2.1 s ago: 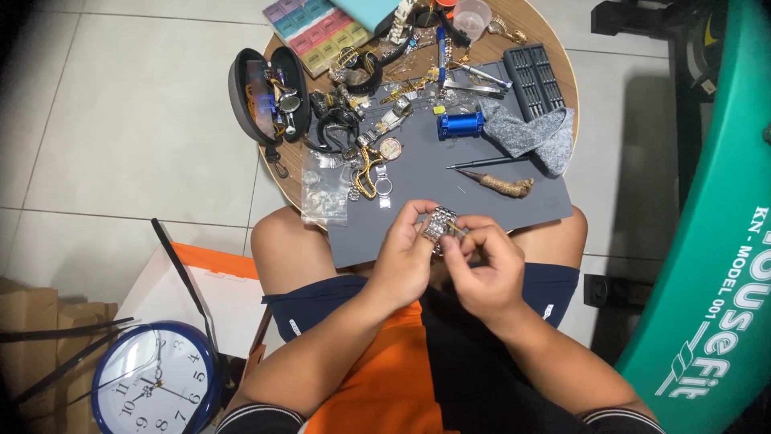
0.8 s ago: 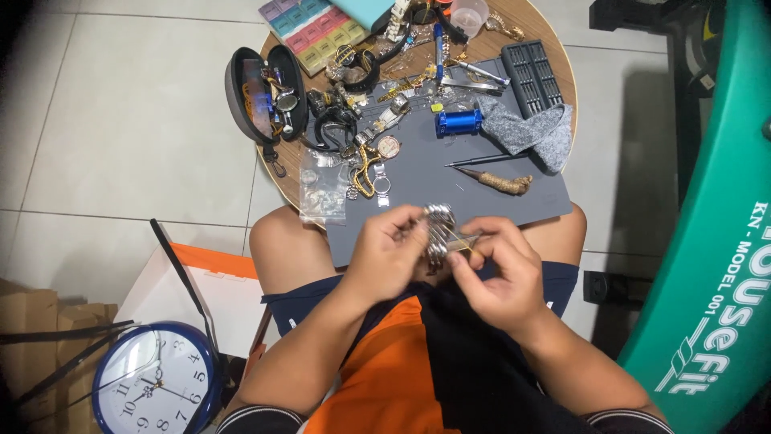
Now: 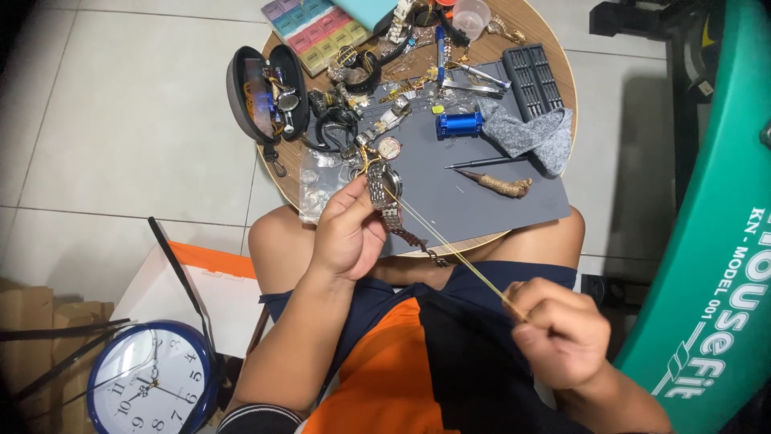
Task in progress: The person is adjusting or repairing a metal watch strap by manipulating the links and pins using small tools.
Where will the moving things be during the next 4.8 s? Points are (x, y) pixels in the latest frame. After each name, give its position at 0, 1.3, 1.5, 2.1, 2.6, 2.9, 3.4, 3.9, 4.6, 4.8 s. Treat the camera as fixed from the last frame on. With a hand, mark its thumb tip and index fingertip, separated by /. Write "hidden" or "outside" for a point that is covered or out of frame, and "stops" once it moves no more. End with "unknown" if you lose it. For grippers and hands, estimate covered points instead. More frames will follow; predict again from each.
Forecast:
silver metal wristwatch with dark dial: (385, 189) (441, 264) (446, 268) (457, 246) (452, 237) (455, 237) (457, 242) (458, 245) (452, 230) (440, 226)
yellow rubber band: (458, 256) (472, 251) (475, 251) (480, 245) (466, 252) (466, 244) (470, 243) (472, 244) (453, 247) (451, 243)
left hand: (377, 191)/(385, 178) (431, 258)/(450, 246) (429, 265)/(454, 257) (458, 260)/(473, 227) (455, 250)/(463, 223) (455, 243)/(461, 220) (465, 258)/(473, 233) (459, 257)/(469, 236) (445, 237)/(444, 218) (431, 229)/(432, 210)
right hand: (518, 326)/(532, 340) (595, 264)/(494, 201) (589, 267)/(494, 205) (567, 262)/(493, 208) (533, 262)/(480, 211) (487, 260)/(471, 212) (477, 244)/(466, 212) (479, 245)/(468, 216) (525, 239)/(483, 207) (545, 244)/(493, 207)

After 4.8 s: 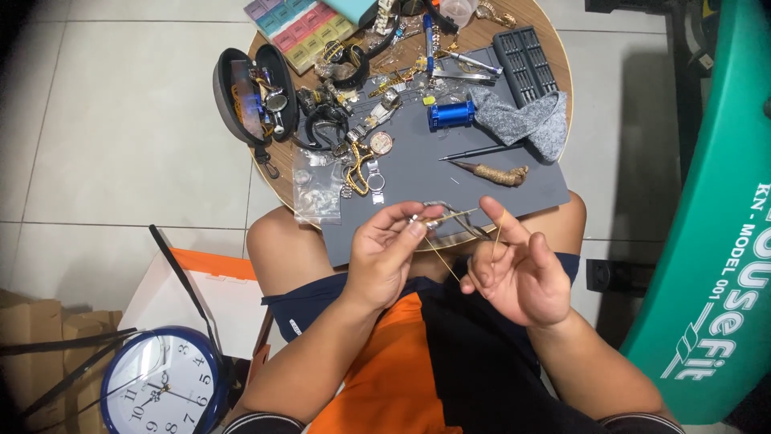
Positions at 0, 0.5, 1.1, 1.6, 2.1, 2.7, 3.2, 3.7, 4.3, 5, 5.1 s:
silver metal wristwatch with dark dial: (431, 222) (442, 228) (444, 234) (432, 223) (444, 221) (438, 212) (435, 214) (440, 222) (444, 231) stops
left hand: (423, 226)/(423, 206) (425, 225)/(424, 204) (423, 231)/(426, 209) (410, 214)/(414, 192) (430, 214)/(425, 195) (426, 204)/(424, 187) (424, 206)/(423, 187) (425, 209)/(428, 201) (444, 245)/(446, 227) (439, 225)/(441, 223) (443, 230)/(446, 231)
right hand: (539, 236)/(485, 199) (522, 237)/(472, 202) (511, 239)/(502, 240) (489, 239)/(495, 261) (450, 223)/(452, 243) (454, 232)/(459, 256) (450, 238)/(449, 262) (436, 253)/(437, 255) (457, 254)/(457, 259) (465, 252)/(474, 260) (456, 264)/(471, 267)

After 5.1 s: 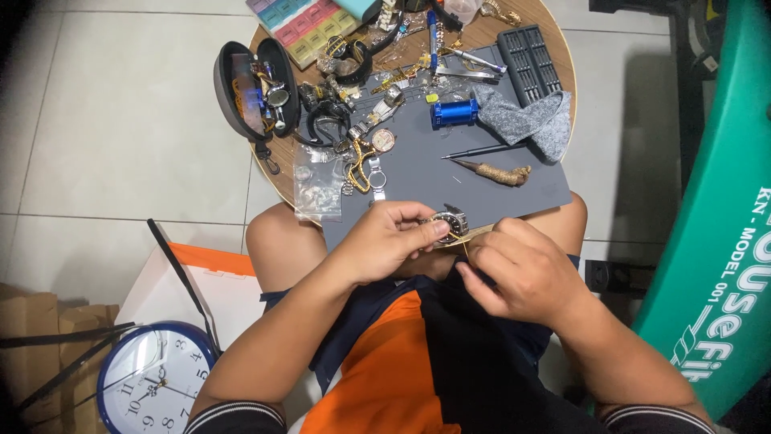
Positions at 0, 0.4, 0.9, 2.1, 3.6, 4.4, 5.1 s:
silver metal wristwatch with dark dial: (448, 227) (450, 235) (462, 241) (427, 236) (446, 256) (453, 242) (464, 225)
yellow rubber band: (458, 239) (458, 240) (475, 239) (465, 242) (469, 262) (482, 241) (488, 236)
left hand: (446, 228)/(448, 228) (439, 229)/(435, 252) (419, 213)/(443, 214) (427, 225)/(438, 218) (444, 259)/(464, 245) (445, 240)/(478, 230) (415, 221)/(463, 196)
right hand: (460, 262)/(474, 265) (468, 256)/(481, 261) (482, 249)/(510, 279) (490, 273)/(517, 272) (491, 345)/(451, 282) (497, 276)/(468, 253) (507, 263)/(477, 245)

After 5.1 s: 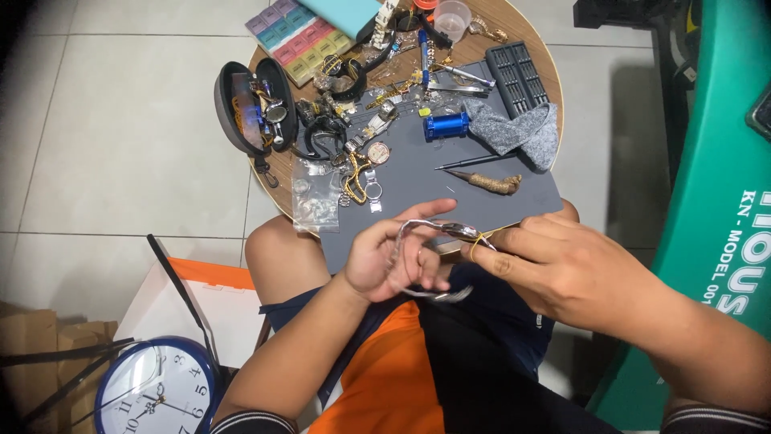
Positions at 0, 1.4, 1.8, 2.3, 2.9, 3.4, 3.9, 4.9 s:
silver metal wristwatch with dark dial: (455, 231) (463, 276) (469, 290) (449, 221) (442, 211) (424, 204) (437, 219) (423, 214)
yellow rubber band: (478, 241) (472, 278) (472, 282) (453, 236) (440, 230) (427, 234) (443, 248) (430, 226)
left hand: (409, 229)/(455, 204) (447, 272)/(467, 272) (448, 285)/(467, 282) (435, 228)/(443, 209) (433, 210)/(438, 188) (411, 201)/(418, 184) (428, 218)/(434, 199) (408, 215)/(410, 196)
right hand: (498, 267)/(467, 250) (524, 320)/(474, 294) (565, 351)/(481, 310) (471, 331)/(452, 258) (432, 295)/(441, 274) (426, 321)/(436, 292) (453, 337)/(452, 314) (513, 228)/(480, 256)

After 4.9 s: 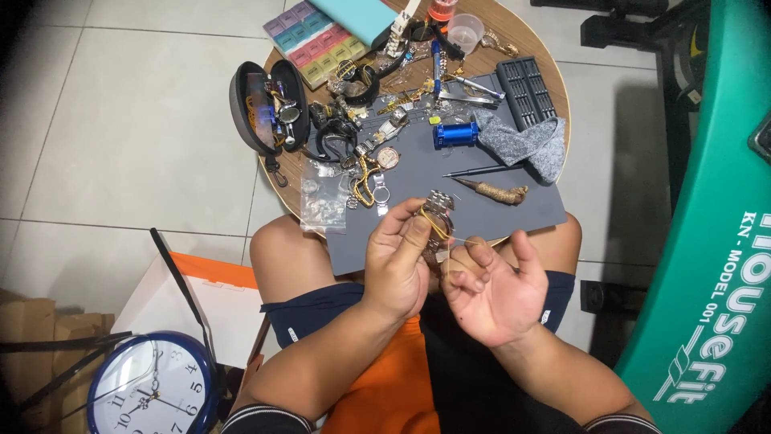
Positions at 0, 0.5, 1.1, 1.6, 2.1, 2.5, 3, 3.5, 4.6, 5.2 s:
silver metal wristwatch with dark dial: (436, 221) (436, 218) (439, 226) (437, 228) (466, 260) (461, 278) (464, 279) (461, 286) (464, 284) (458, 279)
yellow rubber band: (442, 233) (444, 232) (457, 246) (456, 248) (484, 241) (471, 259) (474, 264) (466, 281) (466, 291) (456, 285)
left hand: (421, 221)/(424, 202) (420, 217)/(423, 202) (426, 229)/(426, 215) (423, 228)/(423, 212) (450, 263)/(452, 259) (451, 288)/(469, 292) (457, 307)/(463, 242) (460, 319)/(477, 271) (464, 268)/(466, 260) (456, 260)/(454, 256)
right hand: (523, 239)/(490, 264) (519, 243)/(503, 264) (571, 241)/(474, 226) (579, 238)/(468, 229) (601, 238)/(477, 225) (487, 287)/(473, 234) (478, 286)/(471, 244) (476, 292)/(464, 258) (486, 312)/(457, 271) (479, 301)/(464, 279)

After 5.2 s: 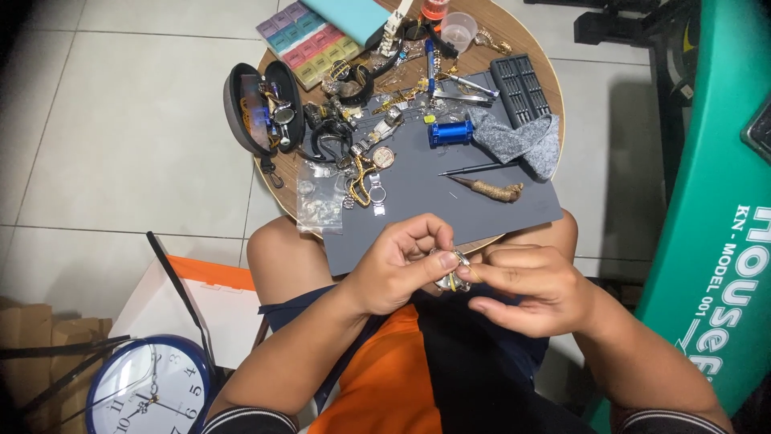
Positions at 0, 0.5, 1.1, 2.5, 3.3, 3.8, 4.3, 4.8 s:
silver metal wristwatch with dark dial: (453, 275) (452, 269) (458, 265) (450, 236) (431, 233) (433, 227) (438, 226) (452, 235)
yellow rubber band: (452, 281) (448, 273) (456, 273) (443, 250) (425, 239) (430, 234) (440, 232) (453, 235)
left hand: (452, 256)/(449, 252) (449, 251)/(448, 247) (447, 251)/(443, 245) (437, 228)/(432, 226) (414, 220)/(409, 215) (412, 219)/(405, 218) (422, 220)/(417, 216) (450, 258)/(450, 214)
right hand: (474, 297)/(459, 274) (464, 278)/(457, 261) (474, 268)/(464, 263) (445, 263)/(451, 240) (440, 260)/(447, 259) (445, 244)/(450, 240) (449, 244)/(451, 251) (470, 245)/(469, 253)

